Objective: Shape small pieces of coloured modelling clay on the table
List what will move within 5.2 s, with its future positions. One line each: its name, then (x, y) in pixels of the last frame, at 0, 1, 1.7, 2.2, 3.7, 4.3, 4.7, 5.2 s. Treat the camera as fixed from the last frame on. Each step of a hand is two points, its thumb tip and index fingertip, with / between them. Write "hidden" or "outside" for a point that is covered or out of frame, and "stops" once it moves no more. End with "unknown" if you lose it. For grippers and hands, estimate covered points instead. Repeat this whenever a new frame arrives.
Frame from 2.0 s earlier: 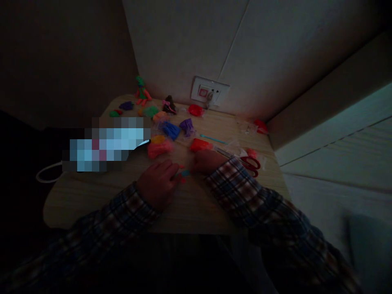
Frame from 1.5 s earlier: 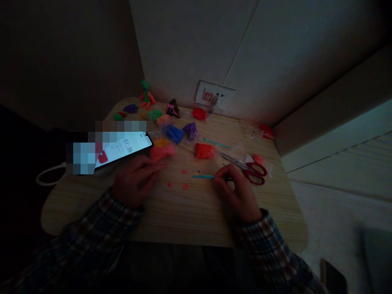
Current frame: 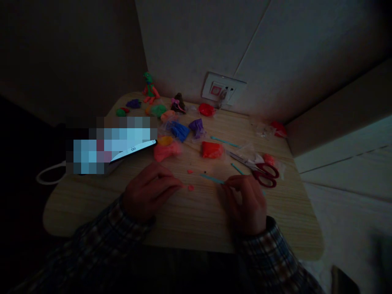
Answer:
teal plastic clay knife: (220, 182) (218, 168) (216, 168) (220, 171) (228, 177) (213, 178) (202, 178) (192, 180)
left hand: (179, 187)/(183, 187) (181, 186)/(187, 187) (185, 193)/(193, 190) (183, 188)/(191, 186) (175, 175)/(181, 176) (185, 176)/(193, 169) (182, 175)/(189, 168) (176, 179)/(179, 179)
right hand: (224, 186)/(221, 190) (199, 187)/(200, 189) (195, 185)/(199, 189) (207, 178)/(208, 182) (233, 179)/(231, 181) (217, 179)/(216, 182) (206, 175)/(210, 178) (195, 176)/(200, 178)

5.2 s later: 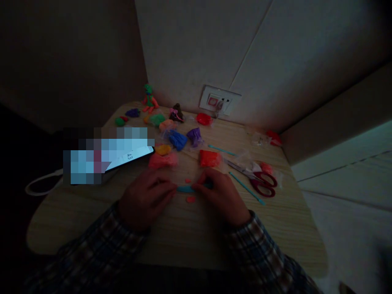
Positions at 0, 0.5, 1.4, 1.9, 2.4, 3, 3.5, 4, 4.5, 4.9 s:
teal plastic clay knife: (190, 189) (190, 188) (222, 185) (222, 185) (227, 179) stops
left hand: (173, 188)/(177, 188) (180, 200)/(182, 196) (183, 185)/(184, 187) (182, 184)/(182, 188) (188, 191)/(185, 192) (191, 189)/(191, 191) (192, 190)/(192, 192) (180, 193)/(182, 195) (183, 204)/(188, 204) (186, 207)/(189, 206)
right hand: (193, 185)/(198, 187) (193, 182)/(195, 185) (228, 185)/(226, 189) (229, 185)/(227, 187) (230, 186)/(229, 179) (198, 195)/(197, 196) (194, 195)/(195, 194) (199, 198)/(201, 201) stops

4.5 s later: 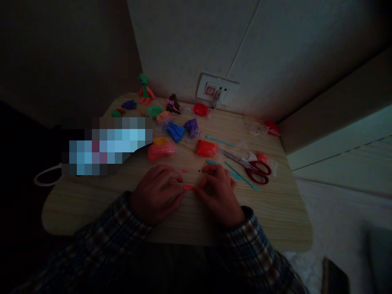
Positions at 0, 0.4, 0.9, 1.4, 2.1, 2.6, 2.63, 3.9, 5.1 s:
left hand: (181, 191)/(185, 191) (184, 194)/(187, 193) (170, 175)/(171, 178) (174, 172)/(177, 168) (177, 172)/(180, 167) (179, 173)/(179, 172) (179, 172)/(179, 172) (182, 177)/(179, 173) (177, 170)/(175, 168)
right hand: (194, 188)/(198, 191) (194, 188)/(199, 191) (201, 176)/(201, 175) (188, 170)/(187, 169) (186, 169)/(183, 170) (183, 172)/(179, 172) (183, 172)/(179, 172) (181, 174)/(180, 175) (200, 161)/(198, 163)

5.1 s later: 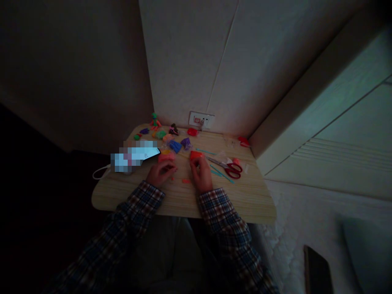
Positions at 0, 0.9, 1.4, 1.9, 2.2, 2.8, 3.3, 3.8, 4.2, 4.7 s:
small pink clay bit: hidden (187, 167) (187, 165) (187, 166) (185, 167) (185, 169) (185, 168) (184, 167) (184, 170) (179, 173)
right hand: (192, 164)/(191, 165) (188, 167)/(187, 168) (189, 167)/(186, 168) (189, 166)/(186, 168) (188, 167)/(185, 169) (187, 168)/(186, 170) (187, 168)/(185, 169) (189, 168)/(182, 168) (184, 170)/(183, 172) (181, 174)/(180, 175)

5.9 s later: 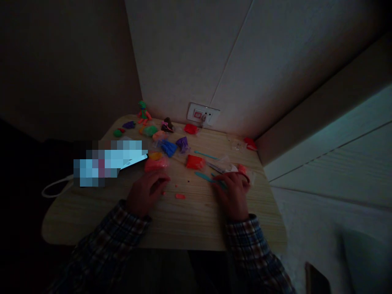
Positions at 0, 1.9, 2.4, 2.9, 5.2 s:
teal plastic clay knife: (211, 180) hidden (198, 180) (193, 181) (173, 179)
left hand: (166, 182)/(168, 181) (169, 189)/(173, 187) (164, 181)/(166, 182) (168, 182)/(174, 177) (158, 181)/(166, 178)

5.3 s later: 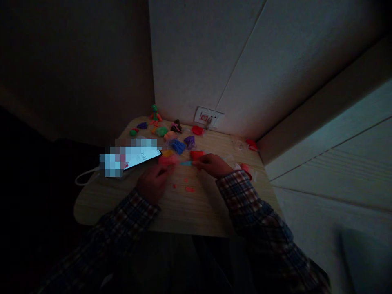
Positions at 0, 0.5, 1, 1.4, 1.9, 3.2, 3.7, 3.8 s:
teal plastic clay knife: (190, 163) (196, 174) (191, 182) (190, 183) (209, 169) (215, 171) stops
left hand: (166, 175)/(175, 170) (180, 181)/(184, 171) (181, 182)/(182, 181) (181, 182)/(182, 182) (177, 172)/(176, 175) (181, 177)/(182, 178) stops
right hand: (192, 163)/(198, 171) (202, 177)/(196, 176) (196, 183)/(188, 180) (196, 184)/(188, 182) (213, 174)/(207, 169) (196, 189)/(198, 190) stops

